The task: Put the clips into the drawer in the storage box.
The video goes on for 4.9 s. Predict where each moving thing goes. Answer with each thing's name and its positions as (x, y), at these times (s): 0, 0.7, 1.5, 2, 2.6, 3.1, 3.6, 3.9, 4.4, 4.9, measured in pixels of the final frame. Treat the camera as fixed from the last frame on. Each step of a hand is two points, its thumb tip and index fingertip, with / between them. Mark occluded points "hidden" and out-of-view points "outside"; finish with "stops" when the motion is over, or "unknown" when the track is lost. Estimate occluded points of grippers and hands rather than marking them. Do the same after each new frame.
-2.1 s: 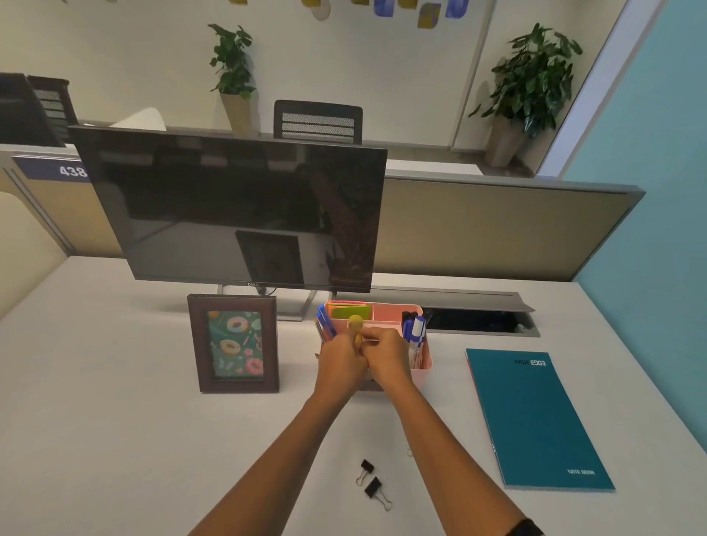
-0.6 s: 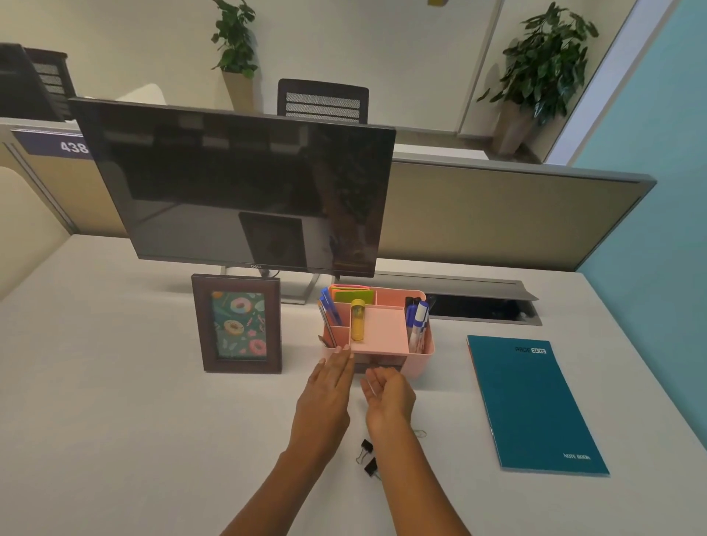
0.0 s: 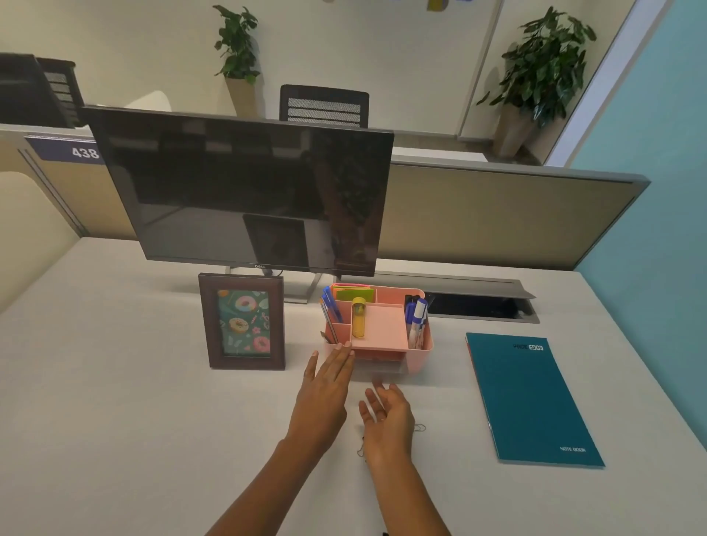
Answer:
black binder clip: (361, 448) (361, 448) (368, 442) (371, 442) (372, 446) (375, 386) (378, 371) (379, 377) (379, 377) hidden
black binder clip: (374, 460) (374, 460) (391, 457) (386, 402) (384, 372) hidden hidden hidden hidden hidden
black binder clip: hidden hidden outside outside outside outside outside outside (394, 403) (378, 373)
left hand: (341, 387)/(352, 343) (345, 458)/(359, 397) (353, 465)/(367, 436) (367, 454)/(364, 434) (367, 447)/(365, 435) (381, 397)/(376, 378) (382, 376)/(382, 352) (374, 382)/(377, 357) (364, 401)/(364, 385) (361, 395)/(358, 378)
right hand: (383, 389)/(385, 381) (381, 425)/(385, 417) (392, 467)/(391, 456) (381, 413)/(382, 389) (379, 382)/(382, 363) (394, 421)/(394, 413) outside/(392, 524) outside/(391, 529) (385, 410)/(388, 396) (379, 374)/(381, 358)

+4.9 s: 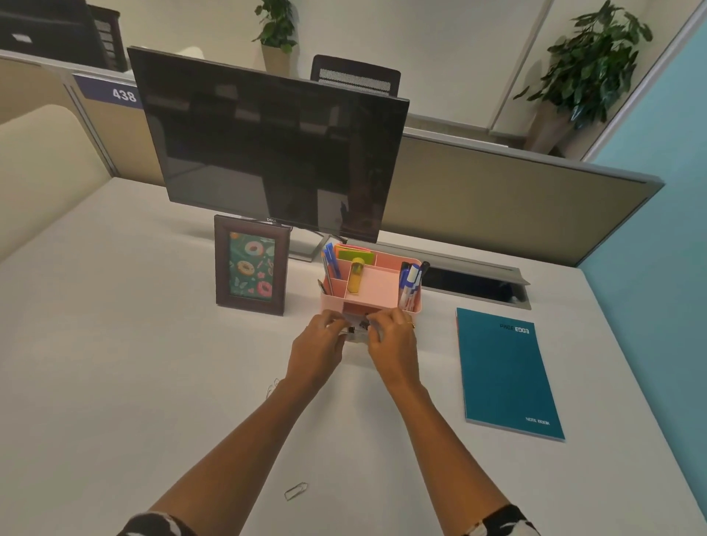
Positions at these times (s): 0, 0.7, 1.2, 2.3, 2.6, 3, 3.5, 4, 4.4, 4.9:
translucent upper drawer: (358, 329) (364, 312) (361, 309) (368, 312) stops
translucent lower drawer: hidden (361, 322) (361, 322) (364, 337) stops
silver paper clip: (296, 491) (296, 491) (296, 491) (296, 491) (296, 491) (296, 491) (296, 491) (296, 491) (281, 486) (299, 443)
left hand: (347, 342)/(347, 327) (346, 323)/(346, 297) (341, 321)/(345, 296) (338, 336)/(344, 293) (297, 367)/(306, 335) outside/(300, 501) outside/(291, 481) outside/(274, 480) (269, 508)/(280, 465) (291, 452)/(297, 442)
right hand: (366, 324)/(370, 312) (376, 318)/(387, 308) (372, 317)/(387, 311) (356, 358)/(359, 351) (366, 398)/(363, 386) (413, 527)/(414, 499) outside/(441, 511) (311, 518)/(323, 478) (294, 478)/(292, 469) (306, 459)/(308, 440)

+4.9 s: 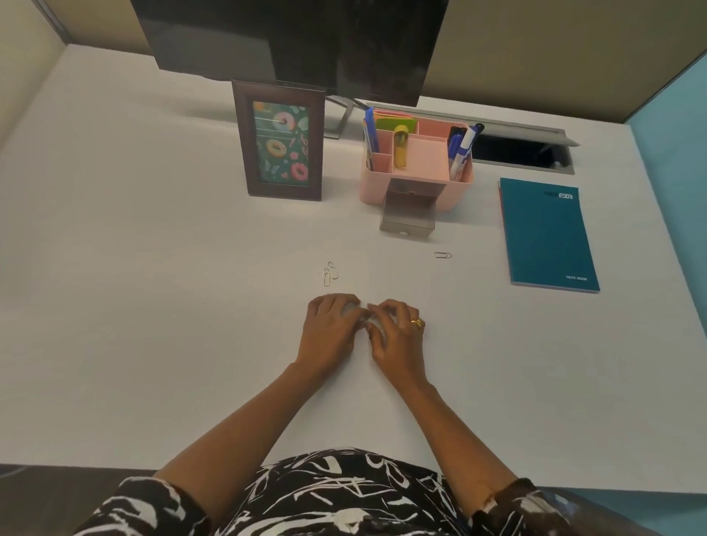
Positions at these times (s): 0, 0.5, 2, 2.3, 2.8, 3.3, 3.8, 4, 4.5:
silver paper clip: (365, 314) (382, 284) (377, 233) (413, 207) hidden hidden hidden hidden hidden
small bunch of silver paper clips: (330, 274) (331, 273) (347, 271) (347, 275) (346, 280) (387, 226) (407, 215) (413, 221) hidden
silver paper clip: (443, 255) (443, 255) (443, 255) (440, 255) (436, 255) (435, 263) (428, 265) (425, 267) (421, 210)
left hand: (359, 321)/(362, 313) (331, 285)/(325, 275) (345, 264)/(340, 264) (345, 274)/(342, 271) (344, 276)/(340, 276) (384, 223)/(384, 222) (404, 205)/(403, 202) (393, 220)/(392, 211) (388, 233)/(385, 222)
right hand: (374, 326)/(373, 311) (390, 283)/(390, 283) (385, 237)/(379, 232) (415, 213)/(419, 203) (436, 255)/(438, 246) (439, 258)/(437, 257) (434, 260)/(437, 256) (430, 262)/(432, 260) (426, 208)/(425, 204)

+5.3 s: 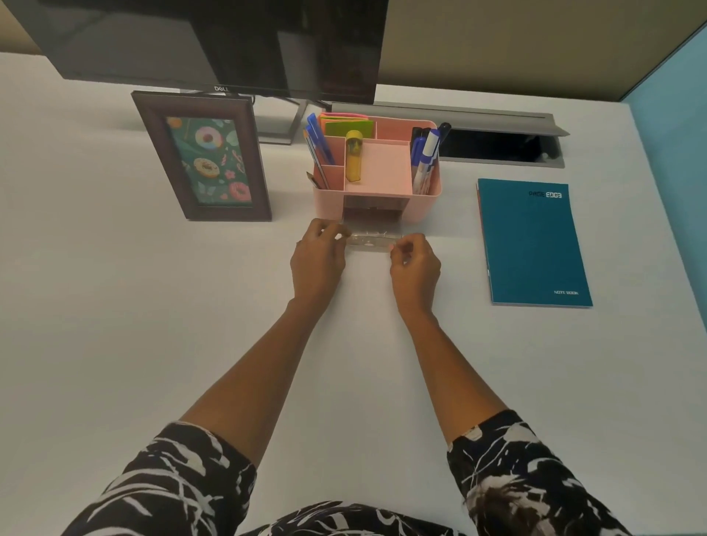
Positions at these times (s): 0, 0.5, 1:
translucent lower drawer: (371, 231) (370, 219) (372, 214)
left hand: (343, 241)/(346, 234) (344, 214)/(332, 216) (348, 217)/(338, 220)
right hand: (396, 243)/(400, 245) (388, 221)/(393, 231) (385, 221)/(386, 236)

